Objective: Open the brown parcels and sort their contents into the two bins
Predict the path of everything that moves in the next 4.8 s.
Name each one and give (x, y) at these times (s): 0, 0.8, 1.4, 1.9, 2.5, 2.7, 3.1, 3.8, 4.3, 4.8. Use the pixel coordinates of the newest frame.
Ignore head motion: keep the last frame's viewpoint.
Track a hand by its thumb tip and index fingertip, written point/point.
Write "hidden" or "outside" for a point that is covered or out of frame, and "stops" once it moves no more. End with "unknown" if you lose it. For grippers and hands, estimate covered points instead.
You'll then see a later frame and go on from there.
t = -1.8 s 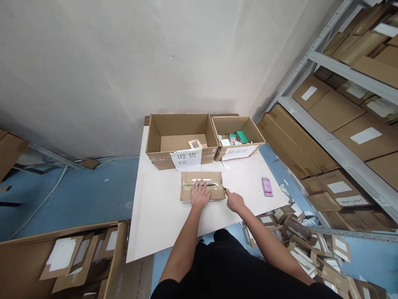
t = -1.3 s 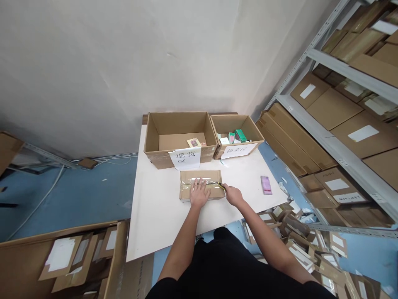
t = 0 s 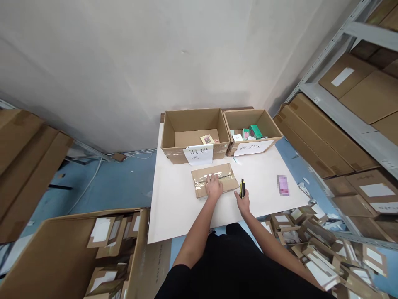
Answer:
small brown cardboard parcel: (214, 180) (214, 180) (205, 177) (207, 179) stops
black and yellow utility knife: (242, 189) (234, 174) (229, 158) (233, 177) (232, 182) (232, 178) (230, 181) (228, 179) (224, 181) (236, 183)
left hand: (218, 181)/(215, 173) (208, 184)/(209, 176) (210, 186)/(208, 180) (219, 185)/(215, 176) (219, 185)/(215, 177) (219, 185)/(215, 177) (219, 185)/(215, 177) (218, 186)/(210, 176) (218, 185)/(208, 175) (219, 187)/(212, 178)
right hand: (234, 190)/(240, 185) (224, 180)/(233, 175) (227, 162)/(229, 161) (233, 181)/(233, 176) (233, 185)/(232, 181) (233, 181)/(233, 176) (232, 187)/(230, 182) (232, 182)/(226, 179) (228, 183)/(223, 180) (230, 185)/(234, 185)

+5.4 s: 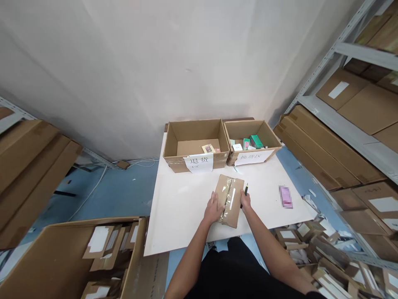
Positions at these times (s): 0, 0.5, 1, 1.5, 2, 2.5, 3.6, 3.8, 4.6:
small brown cardboard parcel: (228, 200) (204, 194) (214, 190) (216, 192) (216, 192) (219, 191) (214, 188) (215, 187) (218, 190)
black and yellow utility knife: (245, 194) (227, 193) (228, 197) (224, 187) (216, 180) (229, 203) (237, 173) (243, 182) (239, 197)
left hand: (223, 204)/(216, 192) (196, 199)/(193, 198) (204, 200)/(202, 200) (220, 201)/(213, 183) (217, 201)/(211, 182) (219, 200)/(212, 182) (219, 196)/(215, 189) (222, 197)/(219, 186) (226, 198)/(220, 187)
right hand: (242, 187)/(240, 191) (223, 187)/(223, 191) (224, 192)/(224, 195) (222, 189)/(222, 181) (217, 185)/(214, 178) (231, 211)/(226, 201) (235, 176)/(240, 170) (242, 185)/(246, 178) (239, 202)/(238, 193)

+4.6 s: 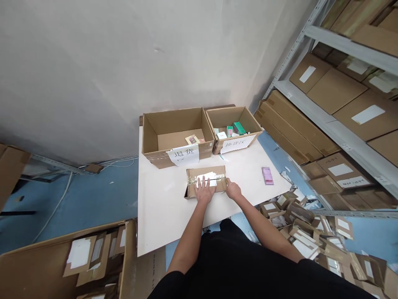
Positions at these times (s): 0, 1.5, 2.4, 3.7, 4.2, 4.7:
small brown cardboard parcel: (206, 181) (201, 181) (201, 181) (195, 185) stops
black and yellow utility knife: (228, 184) (228, 169) (220, 182) (212, 184) (219, 181) (236, 202)
left hand: (215, 187)/(209, 178) (206, 186)/(204, 182) (191, 188)/(187, 186) (199, 191)/(197, 185) stops
right hand: (228, 189)/(226, 181) (218, 172)/(230, 165) (212, 186)/(222, 177) (214, 187)/(211, 184) (222, 186)/(220, 183) (233, 199)/(236, 199)

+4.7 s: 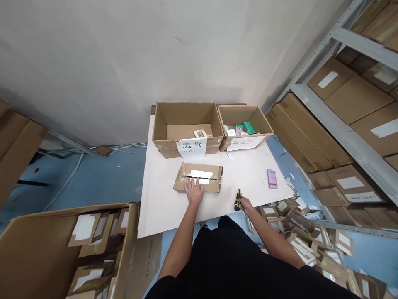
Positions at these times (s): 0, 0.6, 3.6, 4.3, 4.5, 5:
small brown cardboard parcel: (199, 178) (208, 180) (203, 177) (210, 184) (210, 179) (210, 178)
black and yellow utility knife: (238, 200) (245, 181) stops
white packet with fruit pictures: hidden hidden (206, 175) (206, 175) (202, 177) (198, 172)
left hand: (200, 185)/(198, 178) (214, 186)/(208, 182) (200, 181)/(200, 185) (213, 207)/(203, 188) (210, 200)/(204, 188) (210, 201)/(204, 190)
right hand: (235, 197)/(237, 197) (236, 182)/(234, 175) (212, 172)/(212, 169) (205, 178)/(202, 170) (199, 189)/(199, 172) (198, 187)/(195, 174)

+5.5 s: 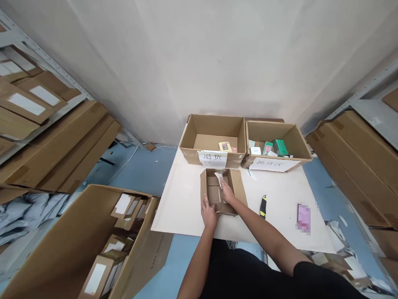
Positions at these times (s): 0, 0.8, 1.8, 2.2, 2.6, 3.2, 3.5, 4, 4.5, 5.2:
small brown cardboard parcel: (222, 191) (190, 190) (185, 193) stops
white packet with fruit pictures: (220, 180) (239, 200) (241, 200) (249, 178) (257, 164) (246, 156) (249, 156) (238, 151) (229, 142) (225, 145)
translucent white wrapping sheet: (220, 175) (244, 214) (247, 214) stops
left hand: (218, 214)/(216, 209) (180, 213)/(178, 204) (237, 207)/(237, 201) (241, 191)/(237, 182) (247, 181)/(238, 167) (259, 184)/(249, 158) (247, 174)/(241, 159) (249, 173)/(240, 154) (228, 155)/(224, 139) (220, 170)/(219, 167)
right hand: (222, 192)/(219, 176) (245, 202)/(247, 194) (244, 215)/(244, 203) (263, 189)/(261, 179) (282, 188)/(278, 170) (275, 178)/(274, 160) (281, 183)/(274, 166) (263, 170)/(264, 155) (249, 153)/(247, 145) (246, 176)/(245, 174)

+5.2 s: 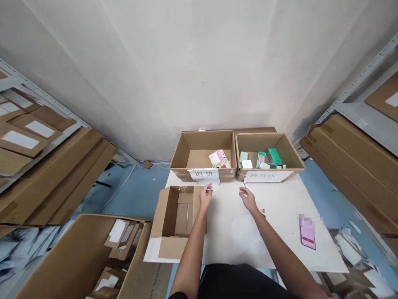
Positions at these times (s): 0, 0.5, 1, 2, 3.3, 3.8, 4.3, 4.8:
small brown cardboard parcel: (179, 218) (179, 218) (179, 218) (189, 219) (368, 282) outside hidden hidden
translucent white wrapping sheet: (245, 233) (247, 230) (249, 241) (180, 224) outside outside hidden hidden
left hand: (213, 188)/(212, 184) (241, 234)/(242, 227) (248, 253)/(253, 244) (182, 252)/(180, 249) outside outside outside outside/(338, 294)
right hand: (240, 192)/(239, 189) (257, 248)/(254, 238) (248, 240)/(245, 239) (188, 230)/(185, 221) outside outside outside outside

